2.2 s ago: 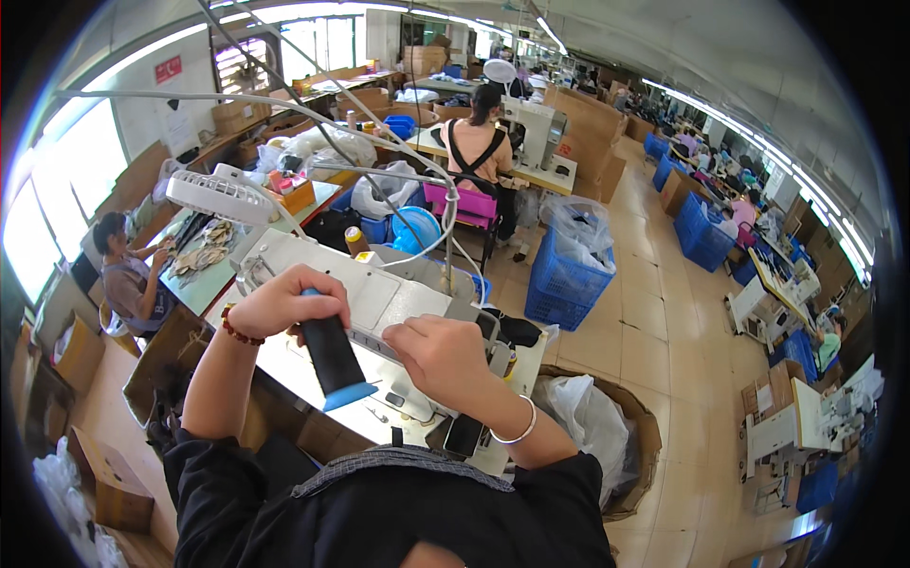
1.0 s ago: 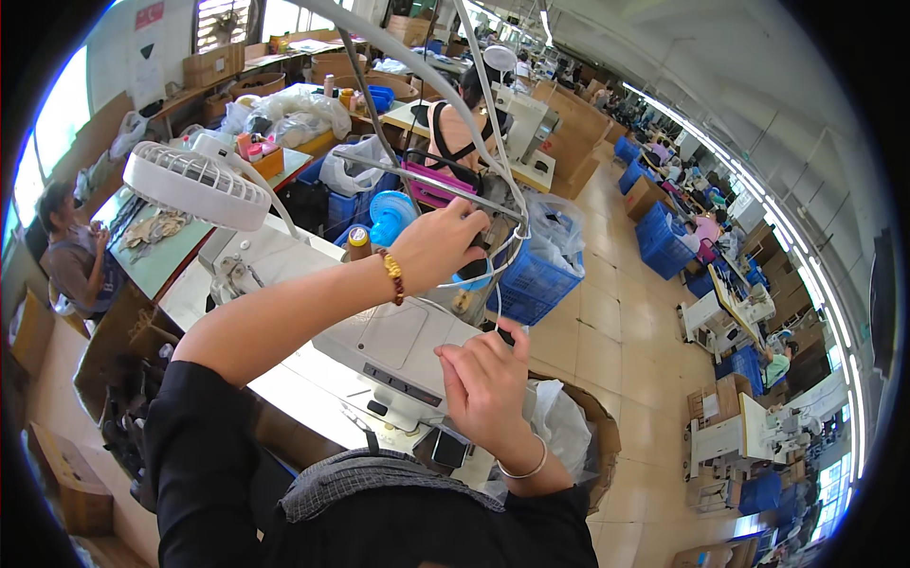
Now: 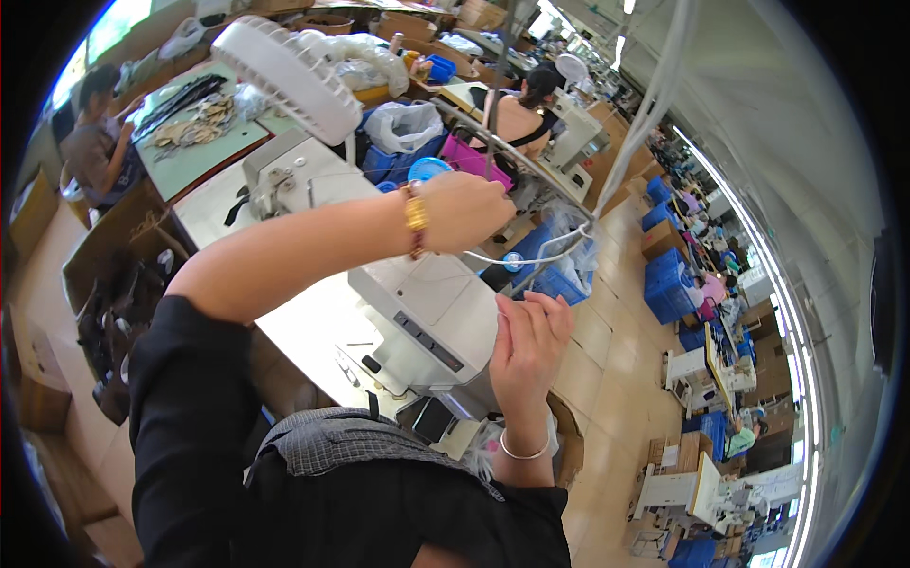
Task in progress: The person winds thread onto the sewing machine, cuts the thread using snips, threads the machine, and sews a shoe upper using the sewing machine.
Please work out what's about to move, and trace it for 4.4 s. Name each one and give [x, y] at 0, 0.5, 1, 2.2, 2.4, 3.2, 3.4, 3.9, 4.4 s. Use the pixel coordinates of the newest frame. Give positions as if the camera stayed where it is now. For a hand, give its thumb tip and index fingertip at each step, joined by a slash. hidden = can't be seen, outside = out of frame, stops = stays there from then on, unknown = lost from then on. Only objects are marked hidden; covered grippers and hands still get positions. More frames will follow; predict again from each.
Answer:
black square stool: hidden [223, 408] [227, 410] [248, 408] [256, 348] hidden hidden hidden hidden
left hand: [476, 228]/[495, 218] [222, 460]/[210, 456] [218, 436]/[214, 445] [240, 435]/[243, 438] [238, 362]/[241, 379] [275, 351]/[292, 333] [265, 337]/[273, 332] [232, 344]/[232, 341] [260, 351]/[261, 347]
right hand: [504, 319]/[504, 303] [460, 418]/[430, 412] [393, 355]/[362, 375] [336, 322]/[322, 339] [344, 312]/[332, 330] [284, 385]/[279, 391] [307, 399]/[315, 402] [296, 414]/[298, 412] [311, 426]/[316, 430]

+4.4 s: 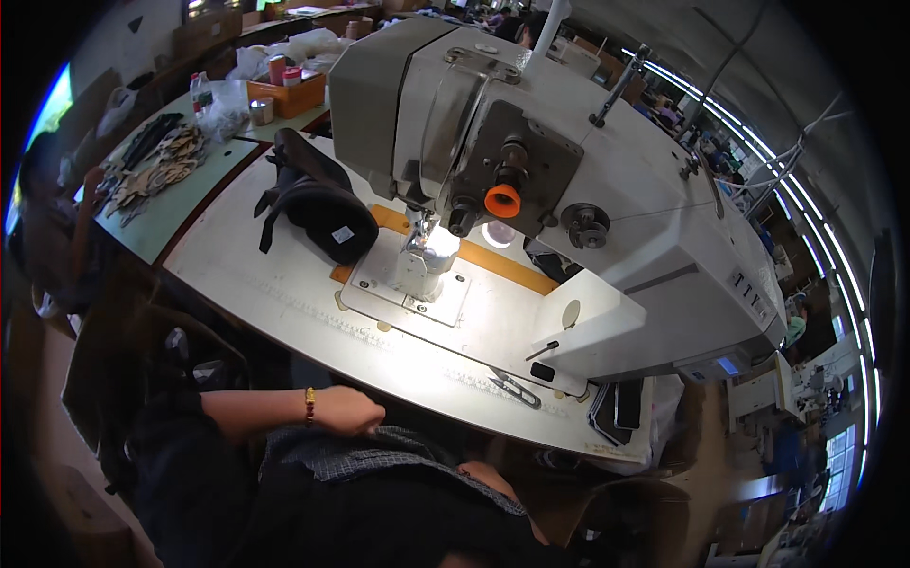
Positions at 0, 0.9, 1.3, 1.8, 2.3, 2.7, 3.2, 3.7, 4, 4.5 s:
sewing machine handwheel: hidden [760, 346] [770, 356] [772, 368] [785, 347] [788, 352] [777, 362] stops
left hand: [366, 427]/[362, 420] [408, 213]/[409, 199] [411, 235]/[409, 189] [410, 241]/[408, 207] [415, 240]/[410, 210] [425, 241]/[416, 206] [415, 230]/[416, 215] [412, 235]/[410, 234] [398, 251]/[394, 253] [339, 224]/[339, 237]
right hand: [455, 482]/[460, 482] [774, 342]/[764, 333] [770, 353]/[766, 347] [763, 370]/[761, 365] [788, 340]/[780, 332] [793, 352]/[779, 338] [785, 359]/[777, 348] stops

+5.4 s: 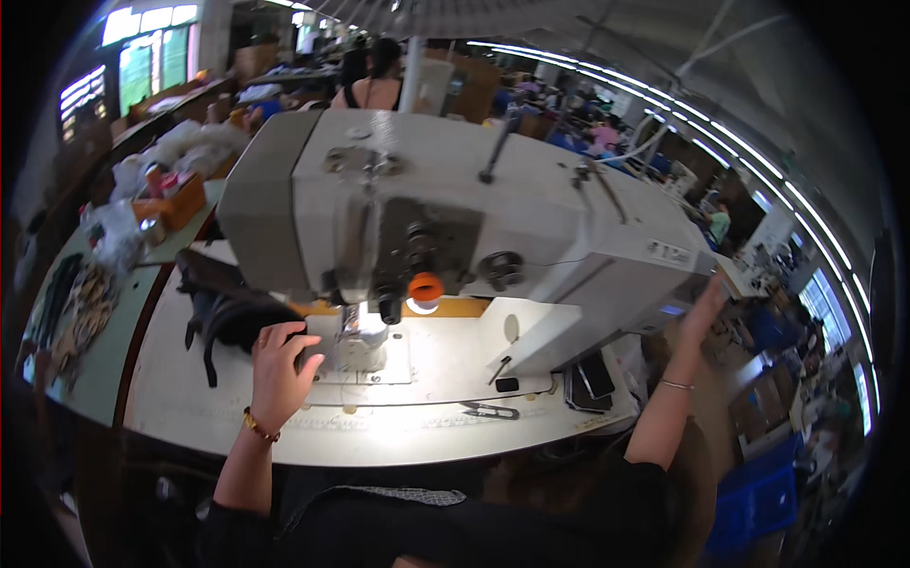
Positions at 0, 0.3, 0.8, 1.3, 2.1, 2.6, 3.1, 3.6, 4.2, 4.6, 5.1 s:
small metal bobbin: [506, 273] [506, 273] [506, 273] [506, 273] [512, 286] [484, 444] [492, 404] [497, 359] hidden hidden hidden
left hand: [318, 362]/[314, 341] [344, 351]/[344, 340] [425, 384]/[436, 375] [426, 388]/[433, 384] [441, 397]/[444, 393] [461, 402]/[469, 386] [479, 404]/[495, 390] [492, 369]/[505, 343] [507, 293]/[512, 278] [499, 289]/[502, 274] [484, 289]/[503, 270]
right hand: [720, 275]/[709, 269] [725, 281]/[711, 278] [528, 293]/[536, 294] [509, 315]/[516, 306] [516, 298]/[528, 289] [473, 436]/[492, 432] [486, 405]/[497, 377] [512, 395]/[521, 393] [534, 331]/[542, 340] [547, 311]/[532, 321] [501, 295]/[513, 299]

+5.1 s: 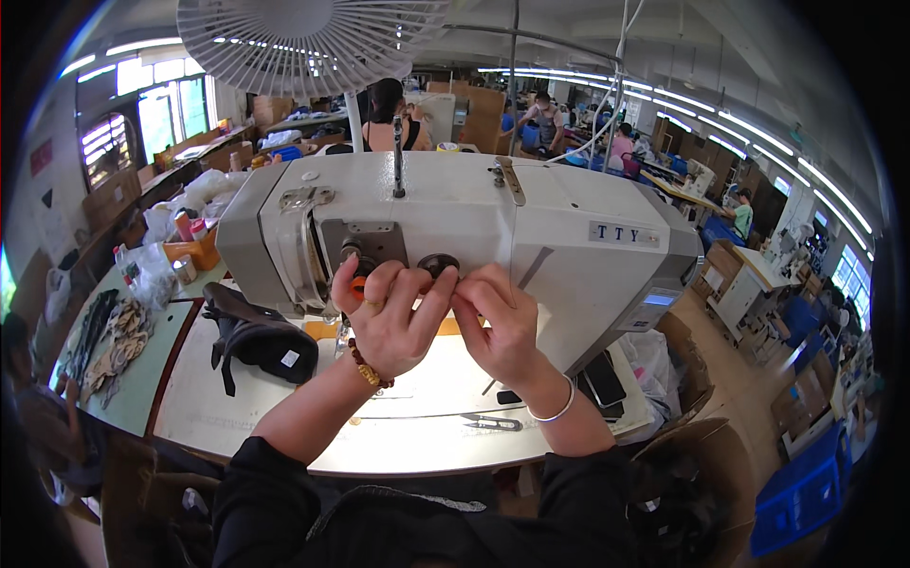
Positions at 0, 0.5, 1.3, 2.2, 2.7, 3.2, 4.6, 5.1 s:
left hand: [434, 292]/[446, 273] [436, 290]/[444, 270] [471, 372]/[473, 369] [441, 433]/[453, 424] [451, 345]/[472, 334] [429, 470]/[428, 476] [454, 452]/[455, 457] [448, 385]/[459, 403]
right hand: [452, 297]/[460, 298] [453, 290]/[468, 282] [495, 400]/[500, 405] [476, 384]/[464, 382] [499, 525]/[491, 525] [549, 449]/[539, 441] [510, 400]/[494, 381] [484, 429]/[469, 428]

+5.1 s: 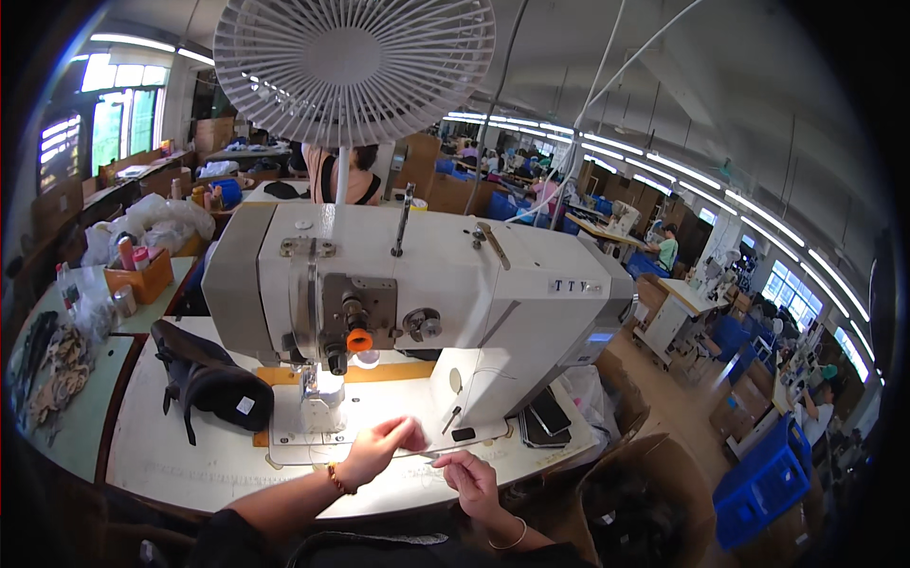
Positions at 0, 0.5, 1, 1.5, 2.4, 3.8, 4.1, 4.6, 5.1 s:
small metal bobbin: [429, 328] [429, 328] [429, 328] [429, 328] [435, 376] [394, 406] [435, 368] [427, 358] [428, 356]
left hand: [412, 426]/[423, 442] [454, 397]/[470, 417] [448, 434]/[443, 428] [436, 449]/[434, 450] [427, 382]/[441, 408] [394, 409]/[399, 403] [434, 368]/[440, 368] [431, 361]/[434, 359] [428, 359]/[435, 358]
right hand: [451, 464]/[437, 465] [472, 481]/[455, 478] [514, 386]/[495, 371] [507, 355]/[505, 349] [477, 357]/[455, 349] [484, 349]/[492, 350] [483, 291]/[496, 295] [464, 357]/[465, 355] [464, 342]/[463, 335]

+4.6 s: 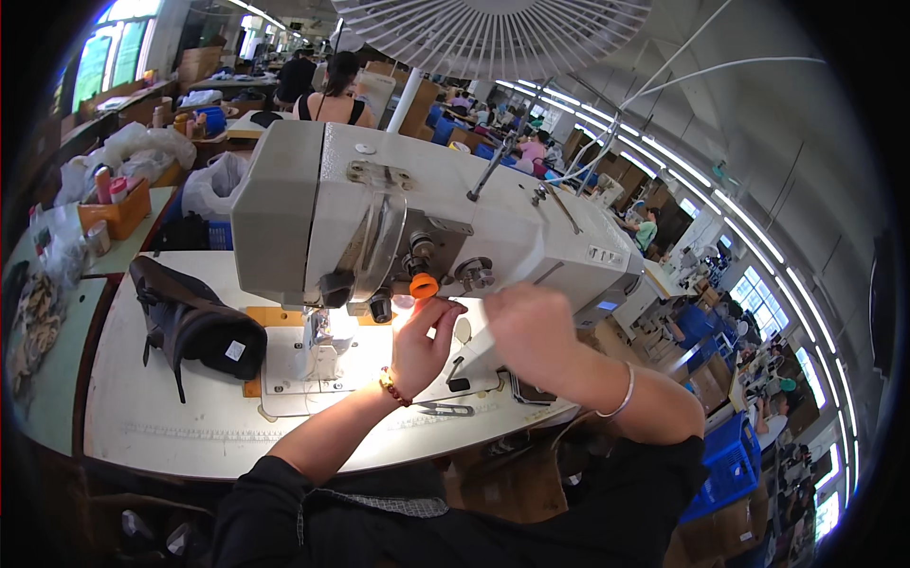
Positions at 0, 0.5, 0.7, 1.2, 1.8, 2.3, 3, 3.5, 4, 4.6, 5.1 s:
small metal bobbin: [458, 308] [457, 306] [460, 308] [458, 311] [452, 310] [451, 311] [466, 294] [480, 278] stops
left hand: [456, 312]/[459, 310] [453, 309]/[457, 308] [455, 309]/[459, 309] [448, 311]/[453, 313] [445, 307]/[452, 309] [445, 311]/[450, 311] [442, 341]/[455, 321] [433, 331]/[447, 279] [428, 327]/[450, 285] [430, 336]/[450, 283] [434, 335]/[448, 281]
right hand: [501, 312]/[502, 310] [509, 297]/[508, 290] [514, 297]/[515, 290] [498, 321]/[497, 308] [497, 313]/[496, 301] [488, 319]/[492, 313] [488, 303]/[489, 300] [492, 291]/[496, 292] [496, 287]/[501, 287] [551, 195]/[562, 197] [605, 195]/[613, 200]

